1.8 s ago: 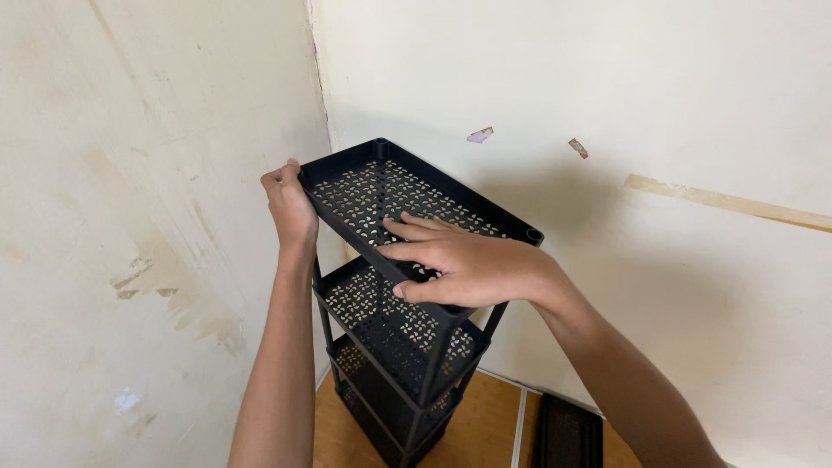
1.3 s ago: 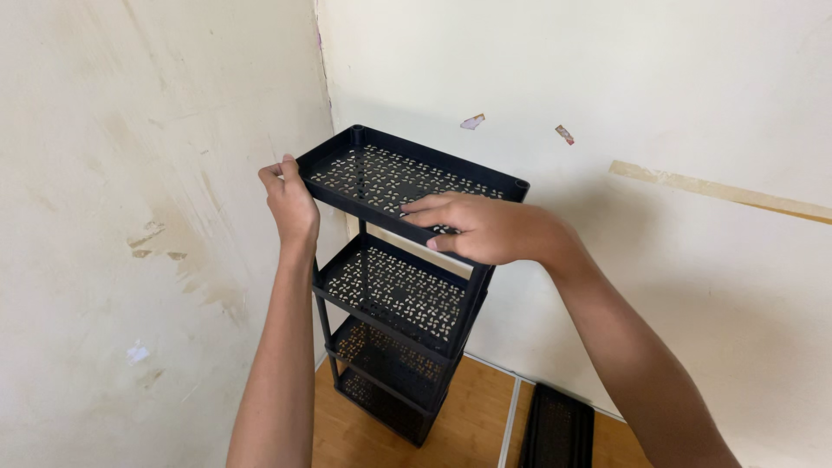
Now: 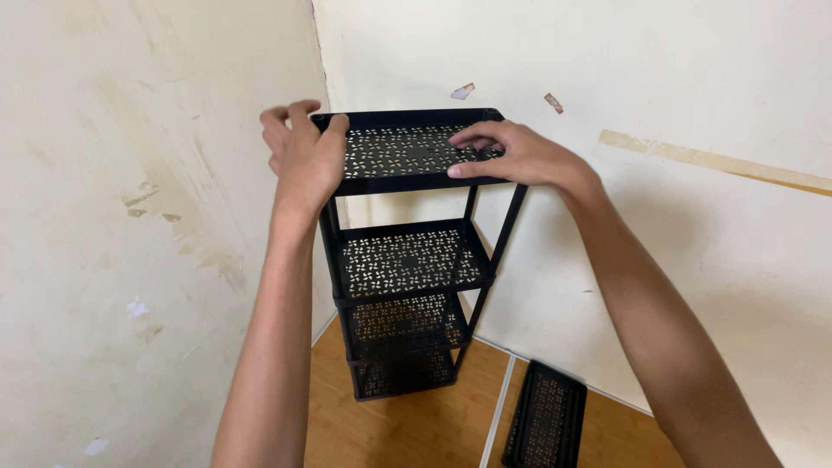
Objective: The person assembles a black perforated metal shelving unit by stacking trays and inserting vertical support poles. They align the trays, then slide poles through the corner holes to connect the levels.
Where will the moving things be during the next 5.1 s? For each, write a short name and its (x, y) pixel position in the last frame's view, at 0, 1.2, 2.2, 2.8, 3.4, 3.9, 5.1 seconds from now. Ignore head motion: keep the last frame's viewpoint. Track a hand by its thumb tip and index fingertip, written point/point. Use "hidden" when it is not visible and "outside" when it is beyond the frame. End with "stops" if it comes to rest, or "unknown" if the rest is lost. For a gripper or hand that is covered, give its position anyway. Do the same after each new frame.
black perforated shelving unit: (410, 250) (417, 266) (416, 280) (412, 259) (416, 252) stops
left hand: (340, 123)/(313, 109) (327, 132)/(298, 128) (308, 149)/(331, 164) (321, 111)/(304, 95) (368, 148)/(330, 124) (311, 111)/(308, 111) (329, 194)/(321, 175)
right hand: (454, 178)/(458, 146) (500, 133)/(478, 132) (486, 141)/(496, 121) (449, 164)/(471, 138) (521, 71)/(527, 51) (466, 132)/(491, 118) (512, 186)/(517, 170)

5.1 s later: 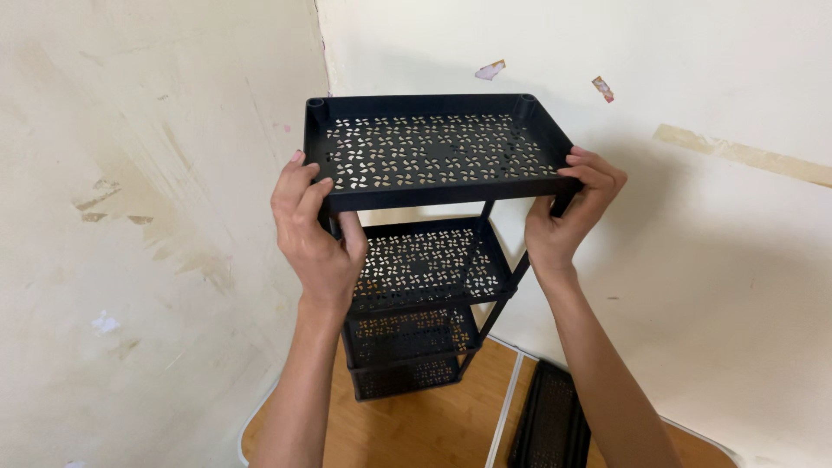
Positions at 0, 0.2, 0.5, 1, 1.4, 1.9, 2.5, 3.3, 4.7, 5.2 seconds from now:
black perforated shelving unit: (422, 241) (425, 242) (435, 242) (429, 246) (424, 248) (446, 278) stops
black support pole: hidden hidden hidden hidden hidden hidden hidden hidden (577, 384) (632, 343)
left hand: (335, 200)/(325, 180) (361, 190)/(345, 182) (422, 206)/(430, 180) (418, 202)/(424, 180) (511, 244)/(534, 206) (640, 319)/(677, 295) (616, 340)/(635, 319) (621, 420)/(624, 394) (573, 409)/(565, 394) (616, 372)/(608, 356)
right hand: (555, 189)/(566, 172) (548, 182)/(558, 168) (511, 185)/(511, 179) (515, 202)/(512, 183) (568, 217)/(556, 188) (703, 327)/(701, 293) (747, 386)/(746, 354) (717, 417)/(711, 383) (595, 417)/(589, 383) (643, 380)/(640, 338)

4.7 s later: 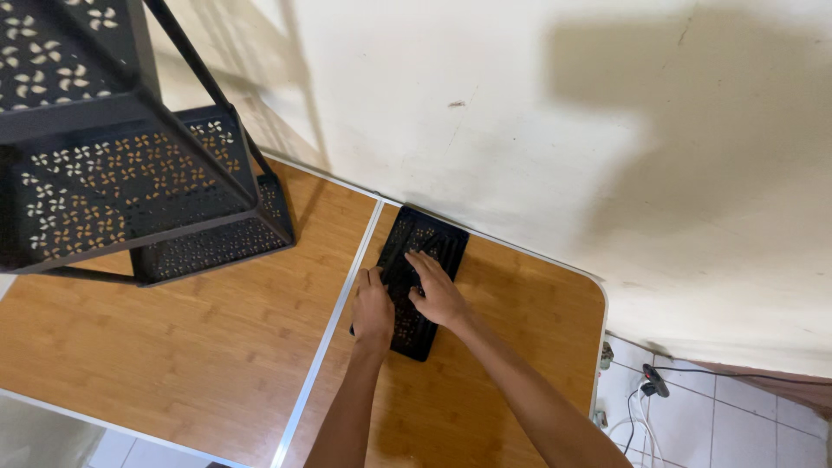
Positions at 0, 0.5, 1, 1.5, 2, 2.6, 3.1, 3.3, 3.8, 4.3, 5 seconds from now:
black perforated shelving unit: (130, 169) (130, 169) (130, 169) (130, 169) (130, 169) (135, 111) (147, 117) (140, 126) (120, 126) (23, 128) outside
black support pole: (394, 256) (385, 210) (102, 9) hidden hidden hidden hidden hidden hidden hidden hidden
left hand: (385, 287)/(377, 270) (355, 261)/(348, 238) outside unknown
right hand: (411, 292)/(408, 253) (402, 265)/(399, 202) unknown

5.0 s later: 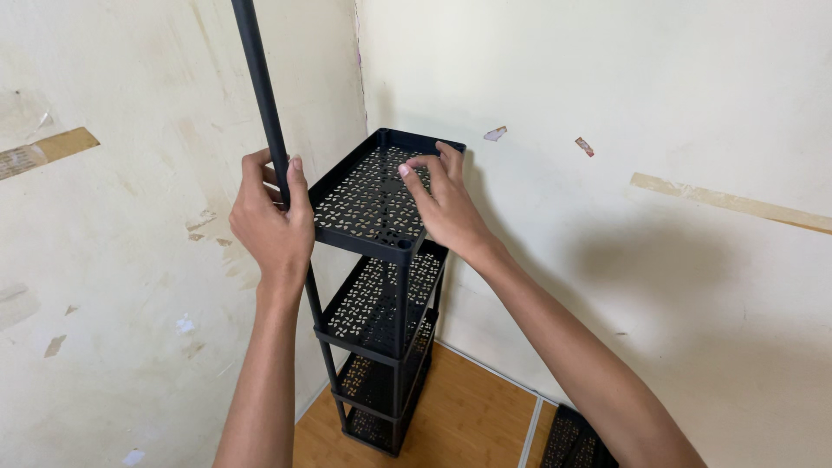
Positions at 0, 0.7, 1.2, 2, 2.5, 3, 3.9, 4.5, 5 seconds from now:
black perforated shelving unit: (380, 289) (412, 290) (427, 277) (434, 271) (440, 267) stops
black support pole: (263, 94) (324, 97) (462, 101) (503, 98) (508, 92) (557, 94) (593, 86) (596, 98) (589, 99)
left hand: (293, 158)/(281, 160) (349, 158)/(340, 159) (474, 180)/(468, 169) (476, 131)/(490, 194) (459, 214)/(441, 192) (477, 223)/(469, 199) (500, 175)/(473, 169) (500, 183)/(475, 172) (497, 185)/(477, 168)
right hand: (405, 167)/(412, 162) (412, 180)/(407, 194) (494, 148)/(479, 171) (510, 172)/(504, 177) (532, 171)/(512, 170) (554, 134)/(515, 145) (577, 82)/(563, 127) (603, 84)/(587, 129) (584, 102)/(564, 111)

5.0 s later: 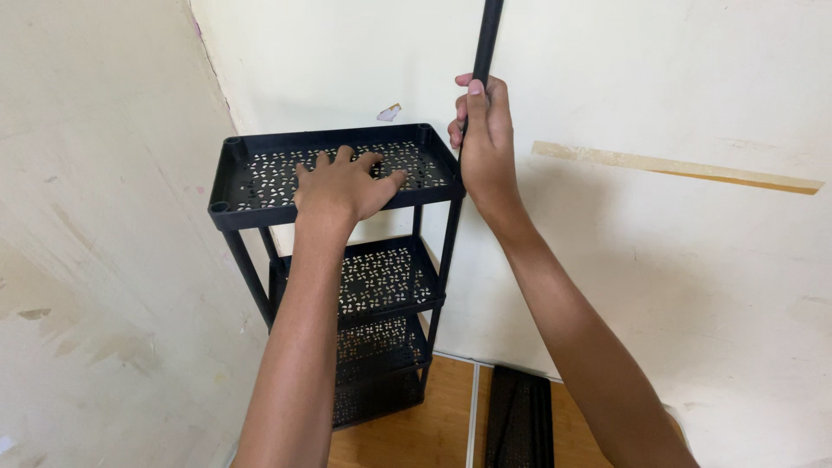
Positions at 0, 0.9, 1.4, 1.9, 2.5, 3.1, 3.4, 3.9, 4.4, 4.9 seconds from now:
black support pole: (481, 75) (480, 59) (473, 69) (476, 73) (478, 77) (486, 71) (479, 76) (483, 78) (493, 74) (500, 68)
right hand: (478, 79)/(458, 91) (486, 45)/(461, 52) outside outside (455, 98)/(456, 143) (457, 113)/(479, 144) (456, 110)/(449, 127) (456, 115)/(462, 154) (461, 119)/(482, 157) (474, 113)/(464, 129)

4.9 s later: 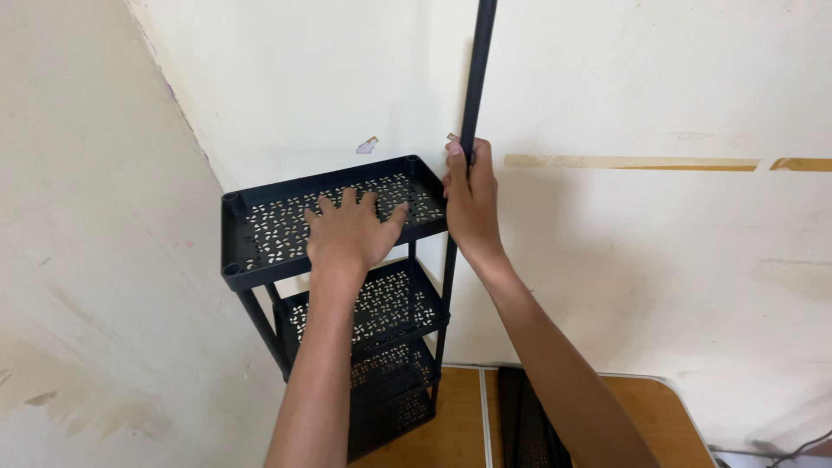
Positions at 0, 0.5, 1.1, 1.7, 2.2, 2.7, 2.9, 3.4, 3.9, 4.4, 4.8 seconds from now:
black perforated shelving unit: (359, 306) (355, 309) (363, 318) (374, 320) (383, 319) (386, 321) (382, 321) (382, 320) (379, 316) (369, 318) (362, 320)
black support pole: (473, 97) (469, 103) (462, 109) (466, 114) (468, 115) (469, 116) stops
left hand: (401, 206)/(367, 194) (397, 213)/(366, 203) (384, 206)/(359, 209) (392, 213)/(365, 214) (394, 215)/(366, 212) (396, 216)/(368, 216) (391, 214)/(366, 215) (394, 213)/(368, 220) (392, 211)/(370, 217) (396, 214)/(372, 219) (390, 206)/(365, 220)
right hand: (455, 143)/(446, 158) (441, 142)/(471, 174) (450, 149)/(438, 159) (445, 152)/(468, 184) (451, 149)/(451, 178) (448, 155)/(471, 183) (457, 149)/(453, 165) (443, 138)/(466, 172) (450, 145)/(458, 170) (448, 147)/(479, 173) (456, 154)/(448, 166)

